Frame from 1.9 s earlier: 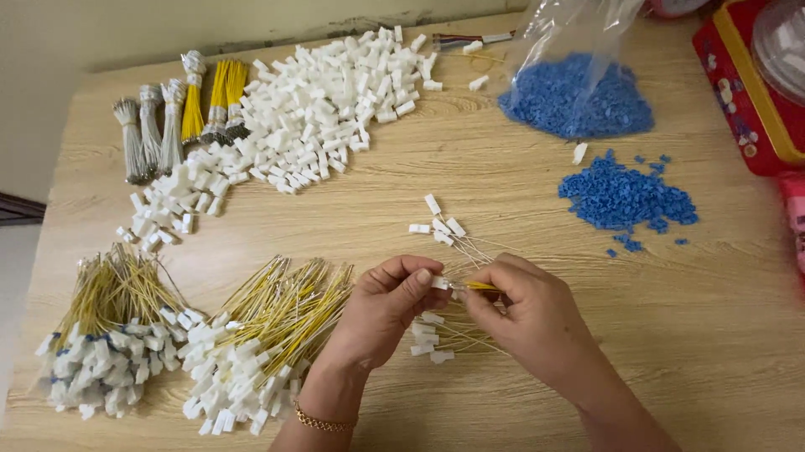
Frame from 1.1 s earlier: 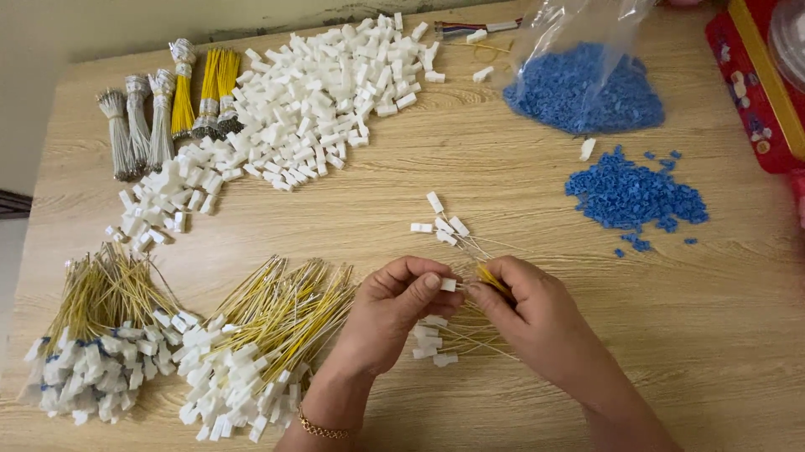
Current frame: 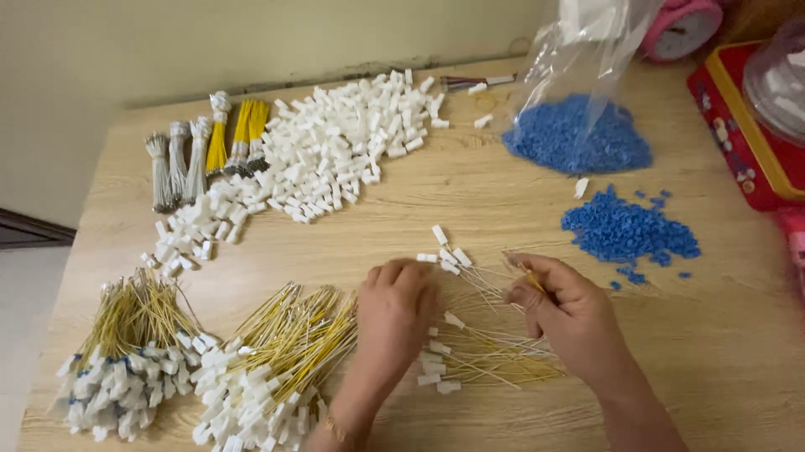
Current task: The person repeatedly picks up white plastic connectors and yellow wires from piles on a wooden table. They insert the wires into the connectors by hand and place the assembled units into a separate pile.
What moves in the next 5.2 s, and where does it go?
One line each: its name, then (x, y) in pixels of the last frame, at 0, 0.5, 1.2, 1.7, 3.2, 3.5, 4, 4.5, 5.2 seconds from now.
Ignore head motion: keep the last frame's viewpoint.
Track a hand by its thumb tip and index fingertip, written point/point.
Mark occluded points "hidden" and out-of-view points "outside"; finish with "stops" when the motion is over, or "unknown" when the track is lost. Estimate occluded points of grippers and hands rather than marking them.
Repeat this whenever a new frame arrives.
bunch of yellow wires: (533, 279) (513, 283) (501, 302) (500, 304) (540, 278) (522, 276) (516, 292) (522, 294) (521, 297)
white connector with wire: (426, 257) (428, 269) (454, 297) (457, 302) hidden hidden hidden hidden hidden
white connector with wire: (449, 267) (449, 267) (449, 267) (449, 267) hidden (461, 270) (476, 290) (468, 289) (472, 295)
left hand: (433, 288)/(429, 281) (432, 273)/(424, 259) (451, 303)/(457, 289) (456, 308)/(461, 296) (459, 274)/(460, 262) (458, 274)/(457, 269) (475, 291)/(474, 285) (454, 282)/(465, 275) (455, 286)/(467, 286)
right hand: (518, 291)/(509, 267) (496, 292)/(489, 283) (493, 313)/(490, 300) (488, 317)/(489, 308) (522, 284)/(516, 282) (510, 285)/(503, 276) (497, 299)/(494, 295) (500, 301)/(502, 292) (501, 305)/(501, 296)

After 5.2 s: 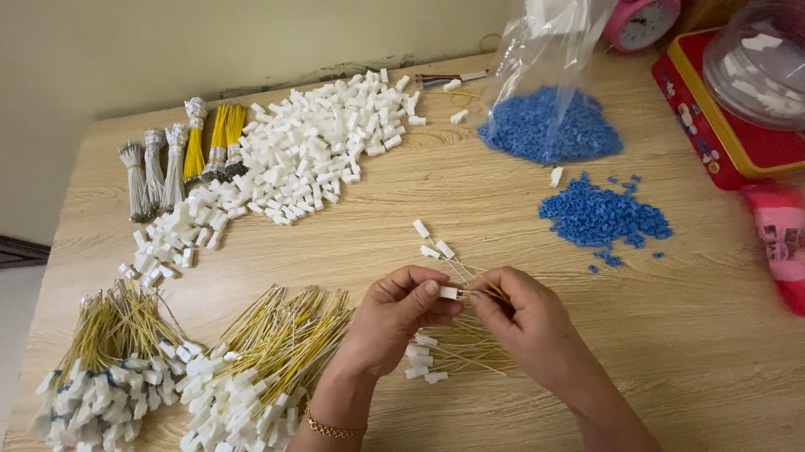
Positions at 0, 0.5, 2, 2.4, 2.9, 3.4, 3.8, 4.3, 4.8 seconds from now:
white connector with wire: (429, 252) (429, 252) hidden (444, 290) (449, 284) (450, 289) (450, 284) (459, 289) (458, 286)
left hand: (431, 284)/(443, 283) (435, 279)/(445, 278) (442, 294)/(428, 267) (446, 297)/(437, 284) (446, 282)/(447, 269) (447, 282)/(453, 283) (439, 278)/(452, 276) (448, 281)/(460, 281) (449, 276)/(457, 279)
right hand: (476, 301)/(476, 291) (469, 301)/(476, 291) (477, 277)/(472, 272) (484, 277)/(476, 275) (477, 284)/(473, 283) (472, 296)/(470, 284) (481, 291)/(480, 283) stops

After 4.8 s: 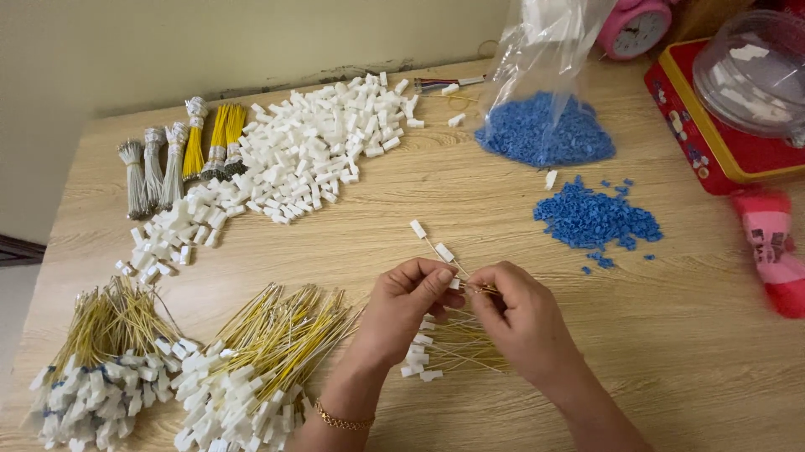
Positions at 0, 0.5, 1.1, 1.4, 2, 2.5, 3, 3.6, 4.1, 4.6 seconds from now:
bunch of yellow wires: (488, 290) (499, 286) (511, 282) (505, 281) (500, 286) (494, 291) (507, 290) (503, 290) (499, 287) (484, 290)
white connector with wire: (444, 252) (444, 252) (444, 251) (448, 266) (459, 279) (457, 278) (454, 278) (458, 282) (457, 279) (454, 285)
left hand: (445, 274)/(453, 278) (436, 286)/(433, 285) (449, 259)/(448, 246) (444, 270)/(451, 260) (452, 277)/(463, 269) (471, 286)/(471, 277) (448, 268)/(460, 269) (443, 266)/(458, 274) stops

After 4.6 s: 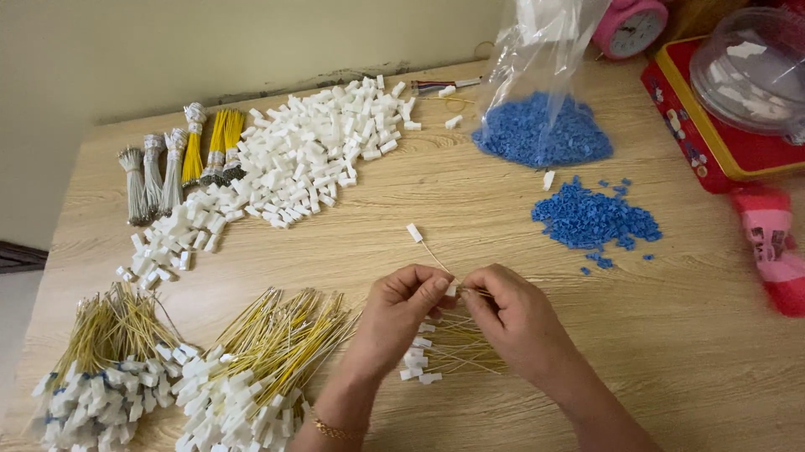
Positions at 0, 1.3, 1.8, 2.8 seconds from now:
white connector with wire: (414, 232) (433, 278) (444, 285) (439, 295)
left hand: (440, 275)/(449, 280) (421, 268)/(442, 271) (432, 273)/(452, 277) (430, 288)/(443, 283)

